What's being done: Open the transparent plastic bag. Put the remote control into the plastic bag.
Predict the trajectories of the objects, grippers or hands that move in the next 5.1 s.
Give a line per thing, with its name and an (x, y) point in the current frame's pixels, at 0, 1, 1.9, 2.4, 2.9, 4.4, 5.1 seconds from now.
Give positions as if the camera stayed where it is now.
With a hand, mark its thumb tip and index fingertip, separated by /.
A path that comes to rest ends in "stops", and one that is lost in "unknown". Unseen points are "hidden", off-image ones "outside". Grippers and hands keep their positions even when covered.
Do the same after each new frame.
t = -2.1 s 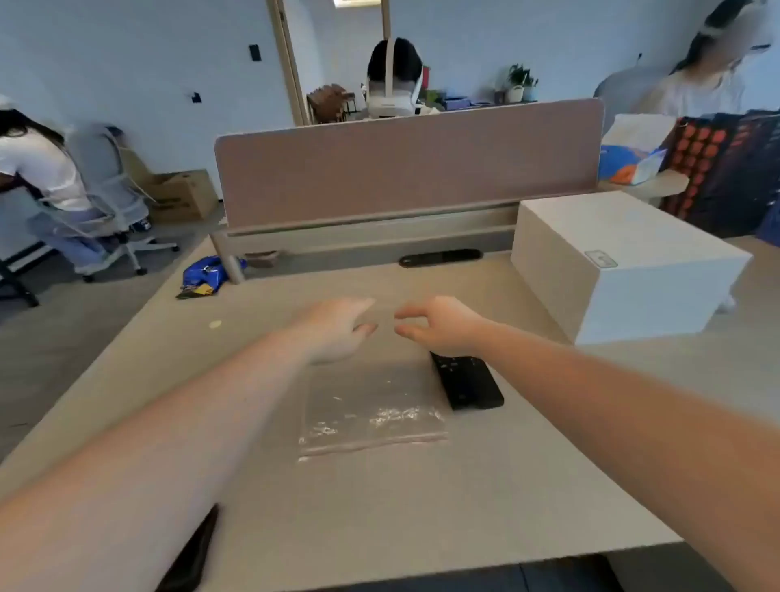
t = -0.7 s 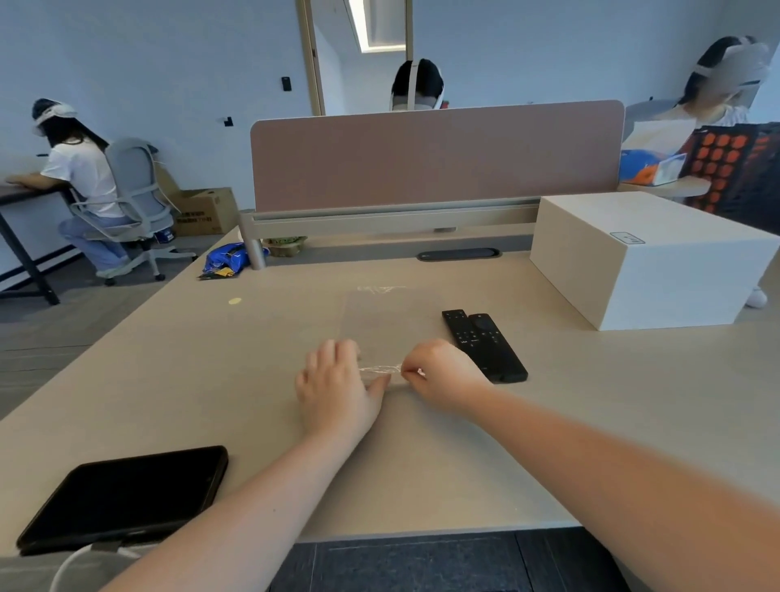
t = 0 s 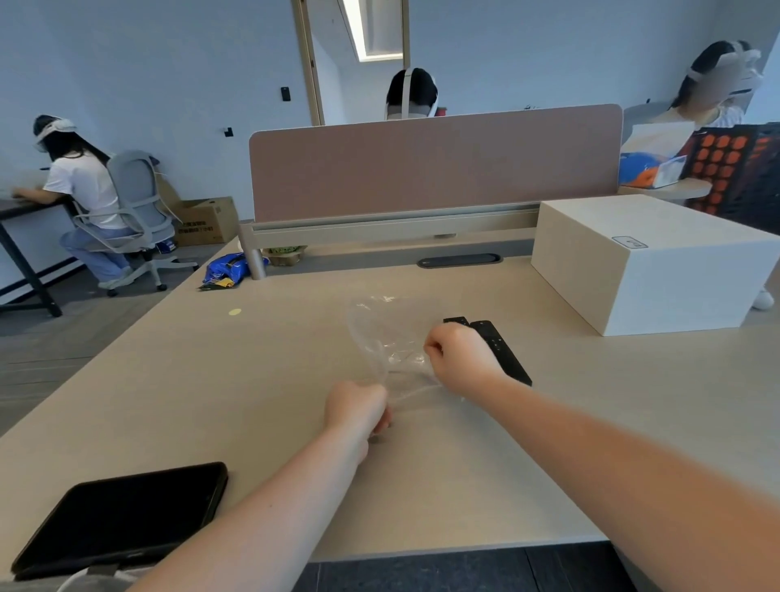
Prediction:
transparent zip plastic bag: (396, 352) (410, 340) (402, 348) (411, 347) (426, 337) (434, 345) (444, 351)
slim black remote control: (458, 323) hidden (466, 312) (433, 365) (421, 355) (403, 336) (403, 336)
rounded black remote control: (502, 353) (502, 353) (502, 353) (502, 353) (502, 353) (507, 350) (484, 419)
left hand: (378, 406)/(389, 409) (382, 364)/(382, 365) (361, 356)/(363, 374) (361, 336)/(362, 346) (399, 345)/(397, 361) (400, 360)/(400, 368) (397, 360)/(399, 369)
right hand: (435, 344)/(430, 352) (449, 311)/(442, 311) (469, 325)/(477, 323) (467, 360)/(473, 368) (427, 368)/(441, 383) (520, 369)/(520, 373) (510, 429)/(508, 434)

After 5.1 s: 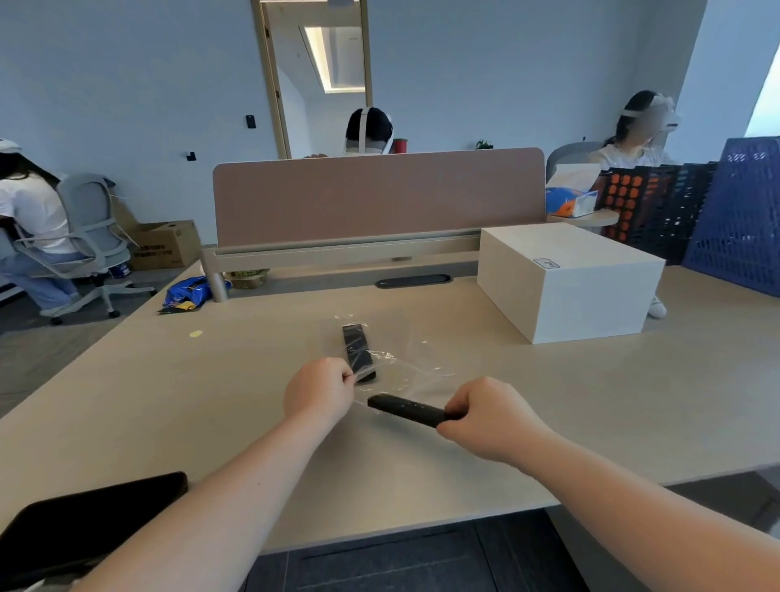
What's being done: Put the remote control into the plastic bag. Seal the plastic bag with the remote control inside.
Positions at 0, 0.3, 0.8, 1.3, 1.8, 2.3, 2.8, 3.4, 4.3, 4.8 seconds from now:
transparent zip plastic bag: (390, 360) (385, 357) (377, 350) (380, 348) (379, 355) (379, 357) (374, 352) stops
rounded black remote control: (418, 413) (406, 383) (371, 354) (378, 352) stops
left hand: (350, 370)/(352, 379) (356, 366)/(359, 374) (352, 369)/(354, 377) (361, 373)/(363, 380) (374, 394)/(364, 383) (339, 400)/(330, 413) (340, 391)/(332, 403) (341, 397)/(337, 407) (347, 398)/(342, 408) (337, 401)/(340, 407)
right hand: (442, 422)/(443, 428) (424, 396)/(428, 402) (383, 371)/(393, 370) (400, 375)/(401, 375) (418, 381)/(408, 379) (439, 384)/(423, 356) (382, 405)/(386, 410) (375, 408)/(375, 414) (391, 421)/(385, 417) (374, 408)/(378, 412)

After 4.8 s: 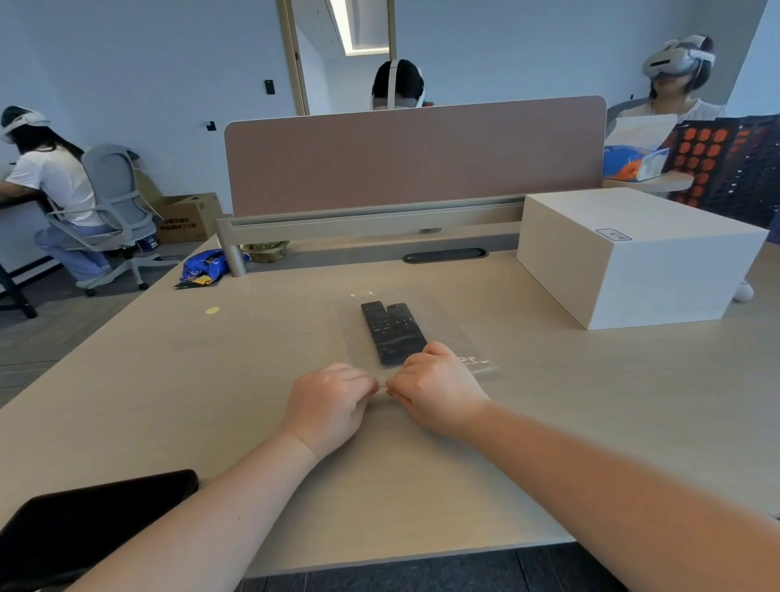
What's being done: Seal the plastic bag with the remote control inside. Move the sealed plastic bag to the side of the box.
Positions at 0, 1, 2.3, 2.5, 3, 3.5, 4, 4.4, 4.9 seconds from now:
transparent zip plastic bag: (405, 338) (403, 338) (404, 340) (406, 341) (409, 344) (409, 350) (450, 333) (486, 301) (484, 280)
slim black remote control: (381, 333) (381, 333) (381, 333) (381, 333) (381, 333) (381, 333) (422, 324) (464, 292) (473, 279)
rounded black remote control: (408, 331) (408, 331) (408, 331) (408, 331) (408, 331) (408, 331) (452, 321) (487, 291) (496, 278)
left hand: (364, 393)/(367, 399) (380, 404)/(385, 362) (391, 386)/(379, 407) (391, 388)/(381, 409) (396, 404)/(381, 408) (346, 358)/(335, 379) (361, 337)/(354, 350) (392, 313)/(385, 327) (402, 305)/(393, 320)
right hand: (405, 400)/(410, 405) (436, 399)/(443, 402) (498, 393)/(486, 393) (526, 399)/(507, 397) (503, 376)/(484, 366) (435, 337)/(460, 319) (496, 325)/(480, 309) (523, 299)/(519, 298) (526, 278)/(528, 272)

